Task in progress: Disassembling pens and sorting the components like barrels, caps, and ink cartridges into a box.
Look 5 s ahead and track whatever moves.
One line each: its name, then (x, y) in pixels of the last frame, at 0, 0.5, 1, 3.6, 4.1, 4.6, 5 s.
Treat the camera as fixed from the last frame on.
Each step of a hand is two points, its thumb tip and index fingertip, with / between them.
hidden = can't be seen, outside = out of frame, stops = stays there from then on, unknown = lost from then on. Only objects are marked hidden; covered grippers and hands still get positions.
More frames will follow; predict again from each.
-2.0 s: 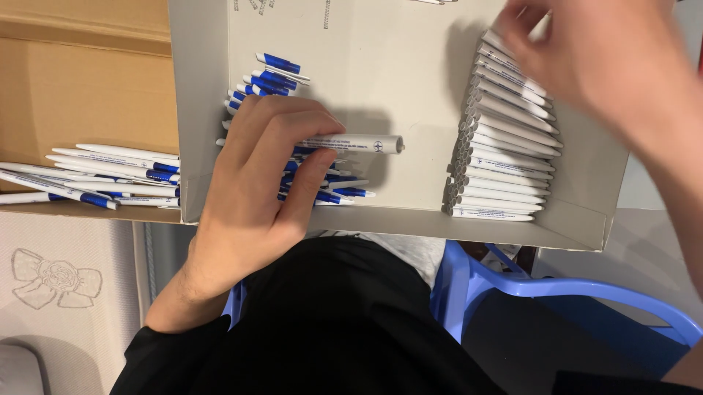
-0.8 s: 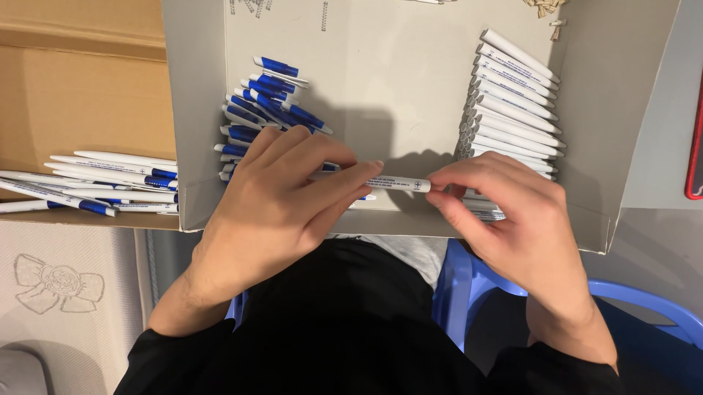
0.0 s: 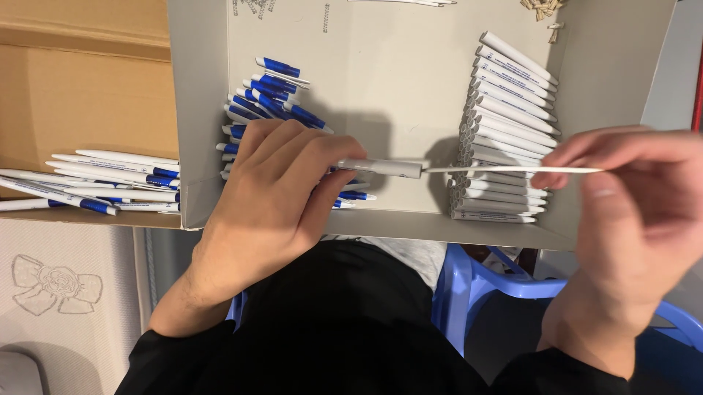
white pen barrel: (373, 167) (350, 181) (351, 231) hidden hidden (396, 97) (416, 94)
thin white ink refill: (514, 169) (502, 174) (465, 196) hidden hidden hidden hidden
left hand: (346, 168)/(357, 160) (344, 189)/(347, 163) (373, 198)/(362, 200) unknown
right hand: (586, 171)/(596, 164) (573, 166)/(581, 163) (490, 195)/(499, 194) (447, 178)/(446, 165) (484, 140)/(463, 97) (446, 152)/(427, 144) (420, 170)/(390, 160)

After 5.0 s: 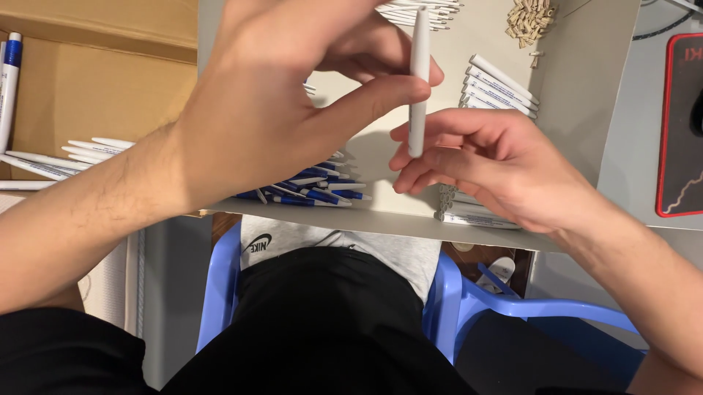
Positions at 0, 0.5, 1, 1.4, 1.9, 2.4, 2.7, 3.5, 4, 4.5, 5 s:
white pen barrel: (418, 82) (416, 100) (370, 85) (369, 103) (428, 100) (446, 175) (450, 191) (387, 131) (379, 145) (488, 166) (501, 144)
left hand: (423, 82)/(385, 77) (435, 87)/(472, 57) (375, 88)/(371, 78) (367, 118)/(360, 112) (448, 78)/(402, 52) (452, 126)/(450, 168) (457, 142)/(455, 183) (355, 65)/(364, 43) (299, 61)/(312, 69) (272, 19)/(245, 38) (231, 41)/(176, 57)
right hand: (419, 159)/(392, 151) (452, 140)/(413, 111) (461, 129)/(429, 104) (454, 126)/(425, 111) (428, 112)/(418, 118) (456, 143)/(414, 106) (460, 149)/(404, 122) (437, 133)/(417, 123) (403, 124)/(405, 137) (512, 171)/(535, 178) (535, 155)/(549, 180)

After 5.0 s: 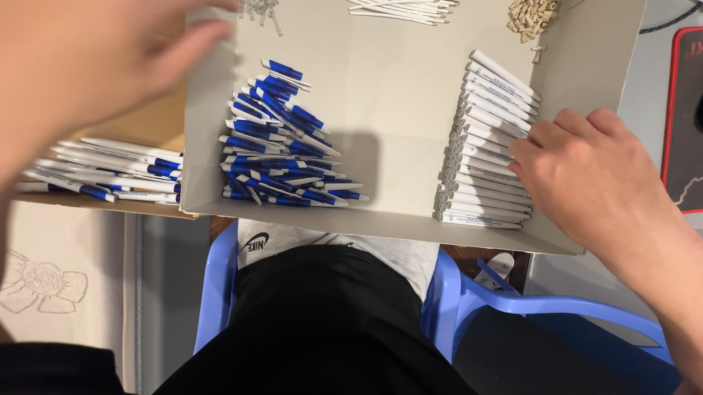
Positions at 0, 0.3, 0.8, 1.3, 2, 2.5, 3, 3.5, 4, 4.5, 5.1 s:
white pen barrel with refill: (120, 146) (120, 146) (147, 151) (43, 64) (414, 127) (416, 123) (411, 129) (408, 133) (406, 136) stops
blue pen cap with white clip: (169, 156) (169, 156) (187, 159) (116, 55) (323, 119) (346, 123) (345, 131) (343, 136) (344, 135) (343, 138) (342, 142)
left hand: (220, 32)/(163, 48) (119, 109)/(128, 94) (138, 156)/(150, 144) (45, 74)/(56, 72) (383, 148)/(387, 123) (330, 124)/(338, 116) (337, 138)/(337, 120) (336, 139)/(335, 126) (337, 137)/(338, 126) (338, 140)/(342, 123) (338, 144)/(338, 133)
right hand: (535, 149)/(549, 175) (508, 161)/(527, 159) (481, 176)/(490, 165) (484, 164)/(496, 165) (436, 137)/(419, 130) (441, 128)/(437, 117) (437, 136)/(435, 131) (435, 140)/(434, 137) (434, 143)/(433, 138) (431, 145)/(433, 144) (432, 146)/(437, 147)

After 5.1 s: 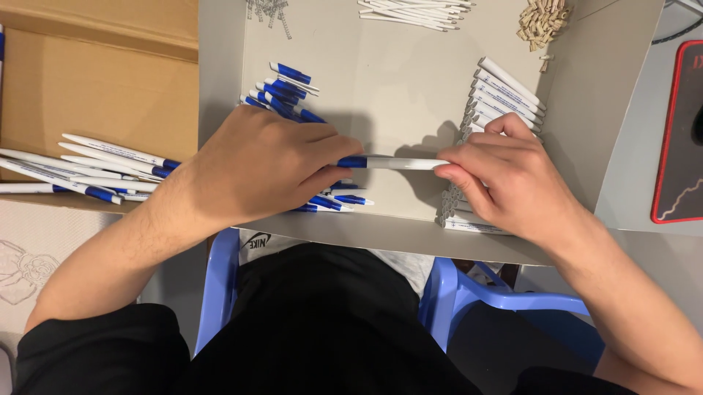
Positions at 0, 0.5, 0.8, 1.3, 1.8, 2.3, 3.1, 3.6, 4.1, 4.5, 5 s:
white pen barrel with refill: (414, 163) (418, 150) (427, 131) (419, 131) (419, 138) (424, 135) (432, 137) stops
blue pen cap with white clip: (351, 161) (357, 147) (364, 124) (359, 126) (360, 133) (360, 130) (360, 129) (359, 131) stops
left hand: (348, 165)/(347, 153) (351, 150)/(366, 143) (351, 122)/(374, 125) (346, 122)/(363, 123) (346, 127)/(363, 128) (343, 130)/(364, 126) (346, 134)/(367, 127) (342, 135)/(365, 126) (341, 135)/(363, 128) (342, 137)/(363, 130) (346, 141)/(362, 127)
right hand: (440, 169)/(445, 168) (446, 160)/(442, 157) (457, 142)/(446, 138) (439, 142)/(434, 134) (438, 142)/(437, 142) (445, 142)/(449, 146) (446, 149)/(450, 136) (447, 146)/(449, 133) (444, 150)/(442, 132) (447, 145)/(439, 136) (442, 147)/(425, 134)

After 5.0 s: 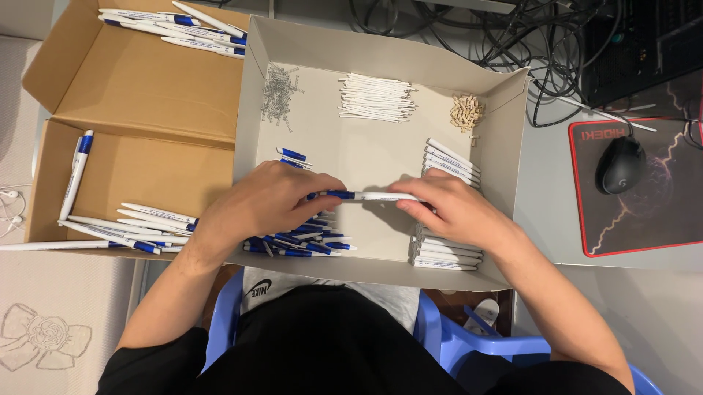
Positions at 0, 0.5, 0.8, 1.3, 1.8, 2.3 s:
white pen barrel with refill: (393, 196) (393, 197) (396, 193) (403, 190) (410, 189) (410, 188)
blue pen cap with white clip: (341, 195) (341, 194) (342, 192) (341, 177) (336, 173) (334, 176)
left hand: (332, 200)/(344, 190) (331, 199)/(338, 192) (337, 197)/(348, 188) (334, 181)/(343, 172) (331, 178)/(339, 169) (329, 179)/(334, 171)
right hand: (399, 201)/(387, 193) (397, 200)/(385, 193) (403, 196)/(385, 185) (408, 198)/(393, 185) (408, 196)/(399, 184) (410, 196)/(402, 185)

